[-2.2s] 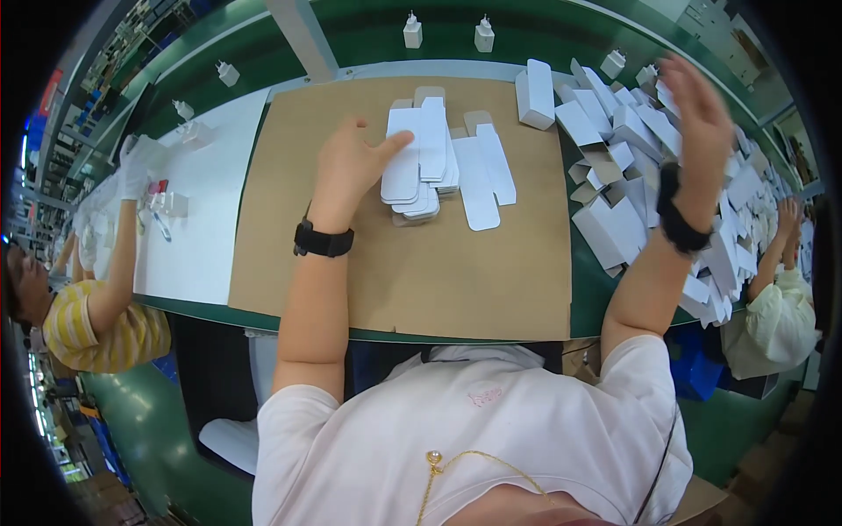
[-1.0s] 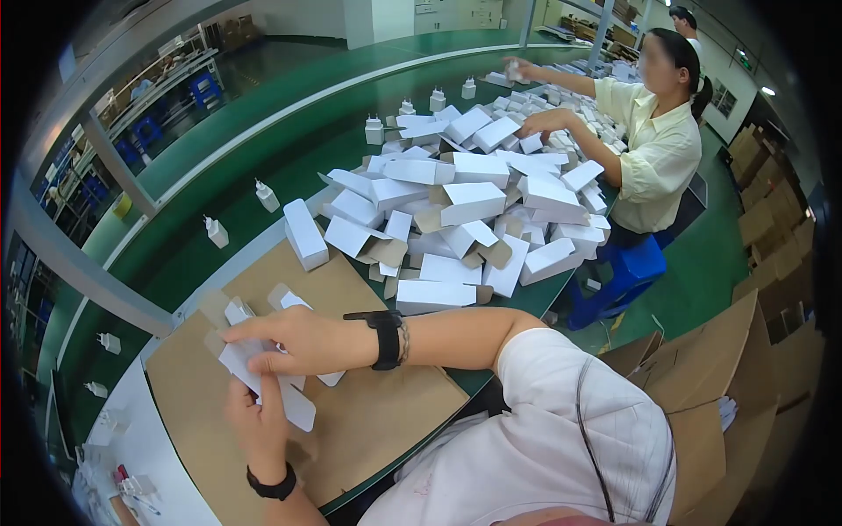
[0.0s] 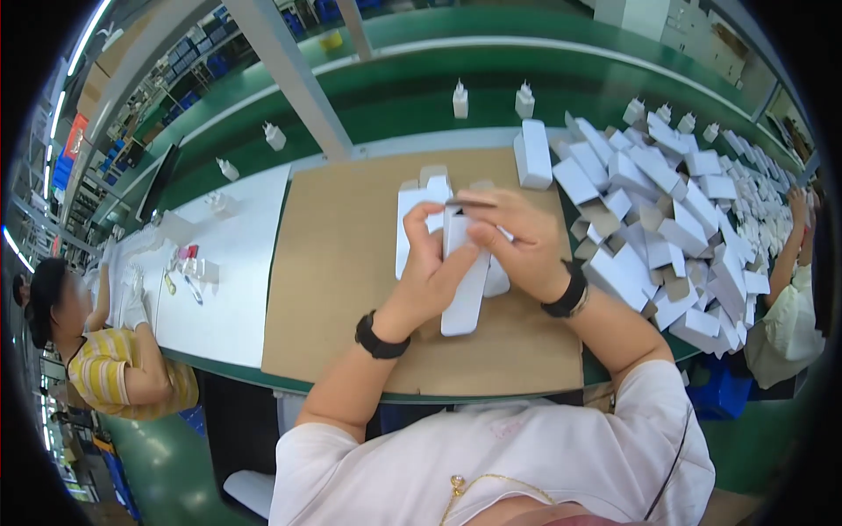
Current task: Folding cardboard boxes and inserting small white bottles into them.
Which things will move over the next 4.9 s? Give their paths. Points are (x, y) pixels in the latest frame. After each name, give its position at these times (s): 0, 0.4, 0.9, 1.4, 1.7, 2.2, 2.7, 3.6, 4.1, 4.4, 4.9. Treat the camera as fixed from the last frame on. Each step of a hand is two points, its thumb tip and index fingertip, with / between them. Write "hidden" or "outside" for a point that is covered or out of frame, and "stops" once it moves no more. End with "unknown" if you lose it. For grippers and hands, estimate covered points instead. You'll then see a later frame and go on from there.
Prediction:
white cardboard box: (463, 266) (457, 264) (622, 180) hidden hidden hidden hidden hidden hidden hidden hidden
white cardboard box: (416, 217) (416, 217) (416, 217) (412, 219) (433, 201) (454, 258) (453, 250) (446, 271) (445, 272) (653, 193) hidden
white cardboard box: hidden hidden hidden hidden hidden (398, 219) (398, 219) (398, 219) (398, 219) (398, 219) (442, 236)
left hand: (468, 245)/(440, 207) (467, 252)/(439, 206) (419, 215)/(386, 195) (407, 231)/(382, 226) (423, 239)/(408, 235) (464, 265)/(473, 242) (483, 262)/(443, 200) (456, 238)/(431, 203) (460, 239)/(429, 199) (397, 218)/(364, 193) (458, 244)/(451, 237)
right hand: (475, 228)/(468, 204) (481, 212)/(466, 200) (657, 131)/(646, 114) (524, 174)/(521, 151) (480, 209)/(476, 168) (456, 241)/(455, 196) (470, 244)/(487, 232) (469, 221)/(457, 197) (472, 226)/(457, 220) (699, 121)/(691, 103) (454, 227)/(452, 188)

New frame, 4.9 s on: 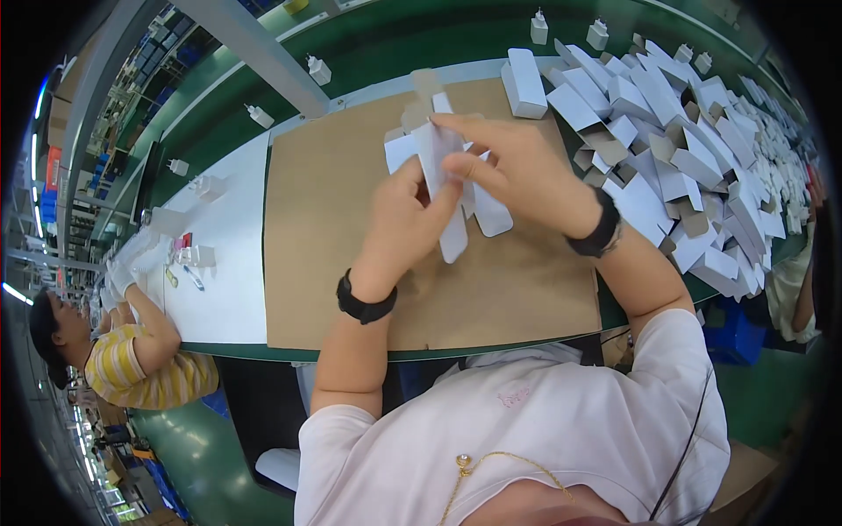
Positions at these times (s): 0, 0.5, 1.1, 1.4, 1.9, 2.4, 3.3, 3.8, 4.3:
white cardboard box: (441, 175) (443, 201) (448, 209) (445, 211) (462, 206) hidden hidden hidden hidden
white cardboard box: (401, 155) (401, 155) (401, 155) (401, 155) (401, 155) (418, 155) (436, 202) (434, 201) (416, 180)
left hand: (458, 181)/(450, 174) (462, 183)/(403, 127) (452, 168)/(426, 139) (459, 189)/(414, 141) (442, 174)/(403, 133) (417, 166)/(401, 171) (452, 180)/(408, 137) (451, 185)/(381, 124) (450, 181)/(379, 145)
right hand: (452, 161)/(445, 120) (446, 164)/(474, 145) (459, 150)/(444, 127) (460, 147)/(443, 132) (478, 147)/(459, 131) (661, 41)/(650, 19) (446, 154)/(438, 148) (442, 160)/(430, 144) (444, 161)/(426, 124)

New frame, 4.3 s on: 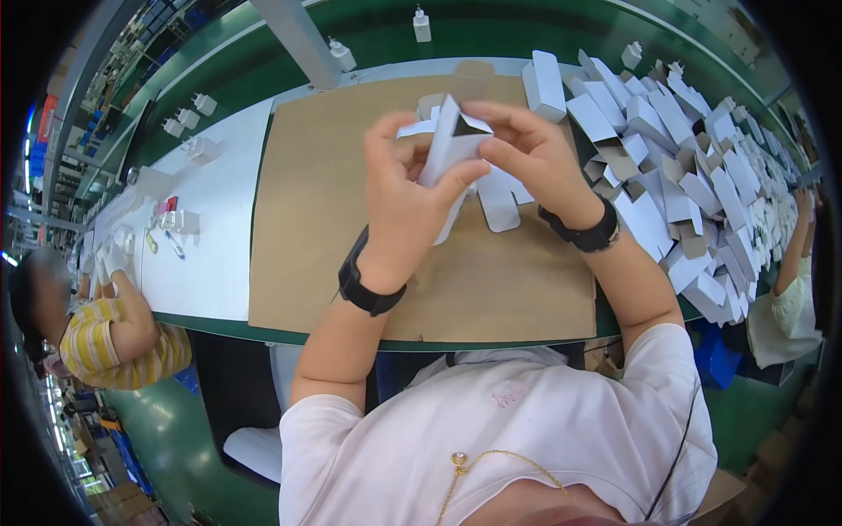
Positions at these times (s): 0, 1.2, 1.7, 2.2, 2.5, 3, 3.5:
white cardboard box: (451, 160) (464, 170) (474, 199) (479, 198) (473, 197) (475, 210) (477, 201)
left hand: (486, 168)/(416, 119) (509, 186)/(448, 110) (486, 158)/(465, 125) (497, 185)/(460, 120) (488, 172)/(452, 114) (501, 178)/(460, 118) (509, 208)/(461, 126)
right hand: (484, 147)/(467, 107) (491, 155)/(487, 125) (497, 151)/(479, 136) (518, 137)/(496, 119) (507, 159)/(484, 139) (501, 167)/(474, 130) (512, 168)/(487, 138)

